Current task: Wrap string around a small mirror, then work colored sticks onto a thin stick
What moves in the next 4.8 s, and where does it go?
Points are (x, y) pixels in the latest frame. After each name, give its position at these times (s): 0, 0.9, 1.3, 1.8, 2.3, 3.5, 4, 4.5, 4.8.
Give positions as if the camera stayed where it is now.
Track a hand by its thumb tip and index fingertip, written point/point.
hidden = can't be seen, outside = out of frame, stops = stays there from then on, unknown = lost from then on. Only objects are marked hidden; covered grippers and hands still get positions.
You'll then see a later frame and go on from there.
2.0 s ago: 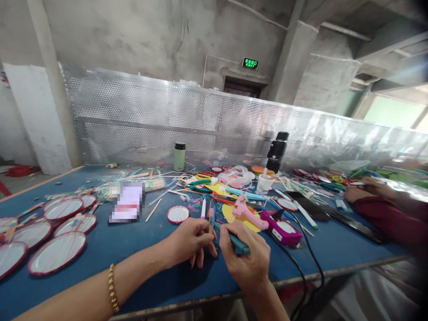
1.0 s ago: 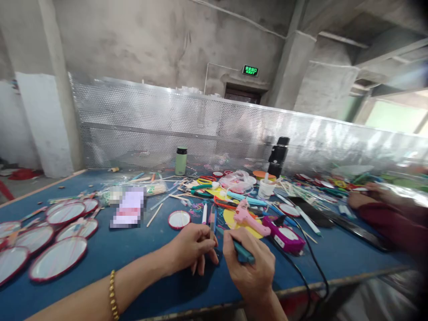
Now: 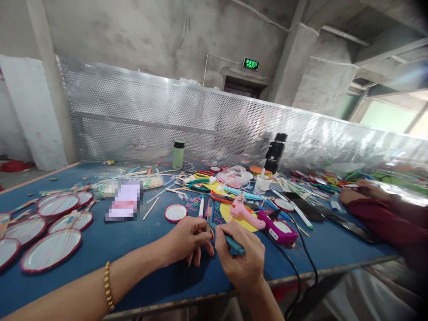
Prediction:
thin wooden stick with colored bands: (209, 225) (209, 225) (205, 217) (199, 212) (204, 211) (215, 192) (215, 199) (217, 196) (221, 193)
teal marker: (231, 242) (233, 240) (242, 241) (232, 223) hidden hidden hidden hidden hidden
orange marker: hidden hidden hidden hidden hidden hidden (152, 169) (159, 159) (165, 151)
left hand: (217, 235)/(211, 241) (217, 236)/(213, 240) (214, 226)/(209, 229) (208, 221)/(205, 225) (212, 218)/(208, 225) (196, 200)/(191, 207) (159, 163)/(156, 161) unknown
right hand: (219, 232)/(216, 238) (222, 230)/(218, 235) (229, 229)/(226, 232) (236, 220)/(223, 209) (218, 216)/(218, 219) (213, 195)/(210, 209) (212, 201)/(210, 214) (216, 198)/(210, 211) (220, 194)/(214, 207)

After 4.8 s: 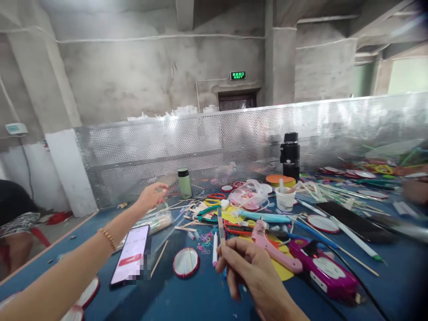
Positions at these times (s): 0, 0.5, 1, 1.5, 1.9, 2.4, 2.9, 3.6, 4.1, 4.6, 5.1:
thin wooden stick with colored bands: (223, 238) (210, 263) (192, 258) (197, 266) (204, 275) (215, 294) (215, 295) (214, 293) stops
orange marker: (164, 189) (219, 259) (205, 288) (223, 267) (264, 271) (250, 278) (250, 277) (248, 277) (247, 280) (245, 281) (242, 285)
left hand: (166, 194)/(166, 192) (220, 268)/(217, 305) (200, 264)/(213, 287) (205, 267)/(215, 286) (215, 281)/(221, 295) (227, 301)/(232, 318) (228, 304)/outside (226, 302)/(229, 320) stops
right hand: (220, 244)/(219, 259) (210, 279)/(209, 294) (215, 254)/(201, 254) (227, 252)/(218, 245) (236, 256)/(229, 257) (225, 269)/(218, 267) (228, 267)/(221, 268) (227, 267)/(220, 267) (226, 270)/(220, 271) (224, 272)/(222, 274) (225, 275)/(220, 280)

